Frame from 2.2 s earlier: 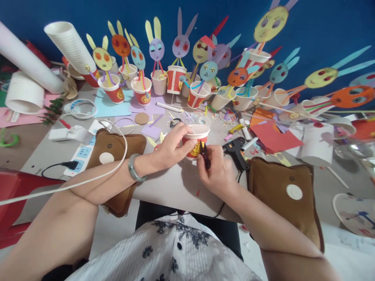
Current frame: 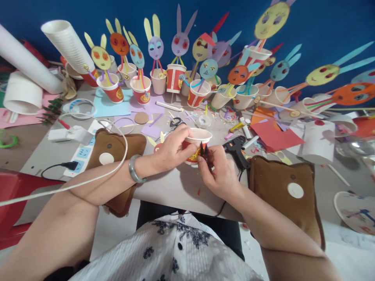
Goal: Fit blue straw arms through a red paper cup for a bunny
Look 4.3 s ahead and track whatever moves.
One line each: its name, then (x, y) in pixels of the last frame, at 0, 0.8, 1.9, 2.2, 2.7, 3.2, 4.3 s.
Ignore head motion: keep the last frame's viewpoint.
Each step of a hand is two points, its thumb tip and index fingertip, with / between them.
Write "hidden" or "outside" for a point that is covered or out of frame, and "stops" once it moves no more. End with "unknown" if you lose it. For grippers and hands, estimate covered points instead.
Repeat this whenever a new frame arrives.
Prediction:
red paper cup with gold emblem: (197, 145) (196, 141) (197, 140) (197, 139) (196, 131) stops
small black thread snips: (206, 155) (217, 149) (215, 151) stops
right hand: (199, 158)/(203, 156) (210, 151)/(212, 146) (209, 150)/(216, 151) (209, 150)/(216, 153) (207, 149)/(214, 154) (205, 149)/(211, 152) (204, 148)/(208, 151)

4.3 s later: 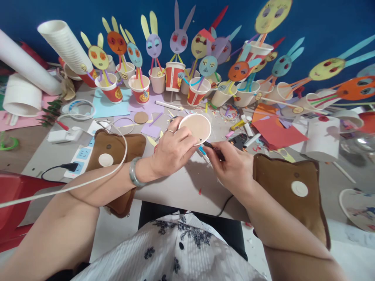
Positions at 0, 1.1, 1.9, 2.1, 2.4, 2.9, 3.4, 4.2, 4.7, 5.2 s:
red paper cup with gold emblem: (195, 130) (196, 143) (195, 154) (193, 159) (189, 164) (185, 169) stops
small black thread snips: (214, 149) (217, 151) (218, 154) (219, 157) (216, 162) (212, 171) (213, 171) (207, 169) (208, 173) (209, 174)
left hand: (199, 145)/(194, 147) (194, 139)/(191, 142) (197, 147)/(187, 150) (199, 152)/(190, 154) (198, 158)/(189, 159) (195, 166)/(187, 165) (197, 167)/(188, 165) (195, 165)/(184, 161) (194, 169)/(184, 164) (194, 168)/(183, 164)
right hand: (205, 147)/(209, 150) (208, 152)/(213, 146) (212, 154)/(218, 151) (213, 159)/(218, 155) (213, 163)/(218, 159) (211, 173)/(217, 172) (212, 172)/(219, 175) (220, 172)/(220, 176) (213, 177)/(221, 182) (220, 176)/(223, 183)

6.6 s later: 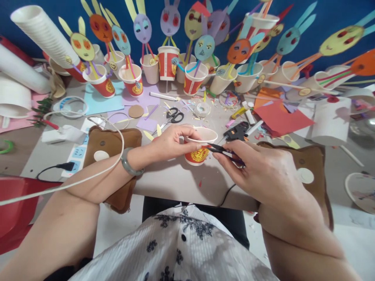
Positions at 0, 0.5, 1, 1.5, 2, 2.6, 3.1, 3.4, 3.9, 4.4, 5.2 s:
red paper cup with gold emblem: (198, 148) (196, 152) (197, 151) (197, 152) (199, 151) (201, 151) (201, 145) (201, 144) (200, 142) (200, 139) (198, 129)
small black thread snips: (223, 153) (221, 156) (220, 157) (223, 151) (224, 150) (223, 147) (220, 142) (220, 141) (217, 143) (219, 144) (219, 147)
left hand: (204, 145)/(205, 145) (206, 148)/(203, 149) (206, 149)/(200, 152) (209, 148)/(203, 146) (210, 148)/(200, 146) (208, 140)/(201, 141) (206, 134)/(200, 137) (207, 134)/(200, 136) (206, 132)/(199, 133) (204, 142)/(200, 142) (202, 136)/(201, 141)
right hand: (216, 153)/(225, 154) (216, 157)/(229, 159) (215, 159)/(223, 159) (216, 151)/(220, 155) (217, 150)/(222, 154) (215, 146)/(224, 153) (211, 142)/(222, 148) (211, 141)/(221, 147) (208, 142)/(216, 146) (208, 142)/(208, 140) (216, 146)/(210, 141)

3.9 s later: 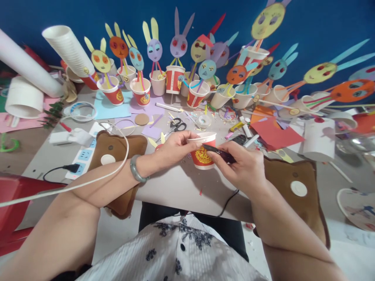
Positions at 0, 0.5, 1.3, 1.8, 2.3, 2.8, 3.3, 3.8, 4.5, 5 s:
red paper cup with gold emblem: (203, 151) (203, 149) (202, 139) (202, 149) (202, 148) (200, 145) (201, 146) (203, 147) (199, 135) (197, 130)
small black thread snips: (219, 153) (220, 154) (220, 157) (223, 163) (223, 150) (222, 151) (223, 153) (225, 153) (218, 147) (218, 146)
left hand: (209, 142)/(201, 143) (207, 151)/(202, 151) (206, 146)/(204, 150) (206, 142)/(205, 141) (209, 142)/(199, 142) (206, 144)/(201, 144) (205, 147)/(201, 147) (205, 146)/(198, 145) (205, 140)/(190, 143) (200, 145)/(194, 146)
right hand: (210, 152)/(217, 156) (210, 151)/(209, 150) (217, 156)/(212, 151) (209, 167)/(207, 158) (213, 151)/(218, 149) (211, 150)/(220, 151) (213, 152)/(222, 155) (215, 150)/(222, 154) (209, 148)/(214, 147) (210, 148)/(216, 147)

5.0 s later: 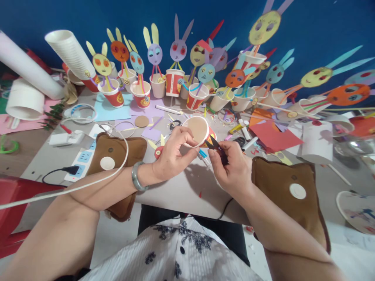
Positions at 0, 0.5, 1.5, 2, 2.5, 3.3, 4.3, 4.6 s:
red paper cup with gold emblem: (196, 133) (212, 136) (204, 133) (203, 132) (204, 136) (211, 139) (207, 145) (203, 150)
left hand: (199, 148)/(193, 149) (201, 149)/(200, 150) (188, 132)/(184, 133) (188, 133)/(184, 134) (189, 132)/(185, 133) (206, 152)/(197, 149) (201, 150)/(194, 155) (201, 151)/(195, 156)
right hand: (209, 151)/(215, 149) (213, 150)/(218, 147) (209, 157)/(215, 153) (211, 156)/(215, 157) (210, 158)/(212, 156) (212, 154)/(214, 153) (213, 155)/(218, 155) (214, 154)/(218, 154)

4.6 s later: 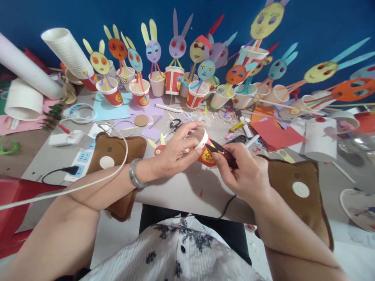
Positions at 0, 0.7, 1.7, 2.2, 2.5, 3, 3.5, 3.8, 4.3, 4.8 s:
red paper cup with gold emblem: (204, 149) (202, 157) (201, 164) (195, 171) (194, 172) (190, 175) (189, 176) (190, 177) (187, 180) (185, 183)
small black thread snips: (221, 153) (219, 154) (220, 156) (221, 159) (220, 159) (216, 162) (214, 162) (214, 162) (215, 165) (214, 167)
left hand: (201, 149)/(196, 155) (201, 150)/(196, 156) (202, 149)/(200, 156) (194, 150)/(198, 158) (193, 153)/(194, 160) (194, 157)/(194, 163) (197, 158)/(194, 166) (198, 157)/(192, 163) (195, 161)/(190, 166) (195, 164)/(189, 169)
right hand: (214, 153)/(219, 152) (215, 156)/(217, 157) (216, 156)/(220, 160) (215, 161)/(220, 162) (213, 162)/(217, 162) (215, 163)/(218, 164) (214, 165)/(217, 167) (214, 165)/(216, 167) (213, 167)/(217, 168) (212, 170)/(216, 173)

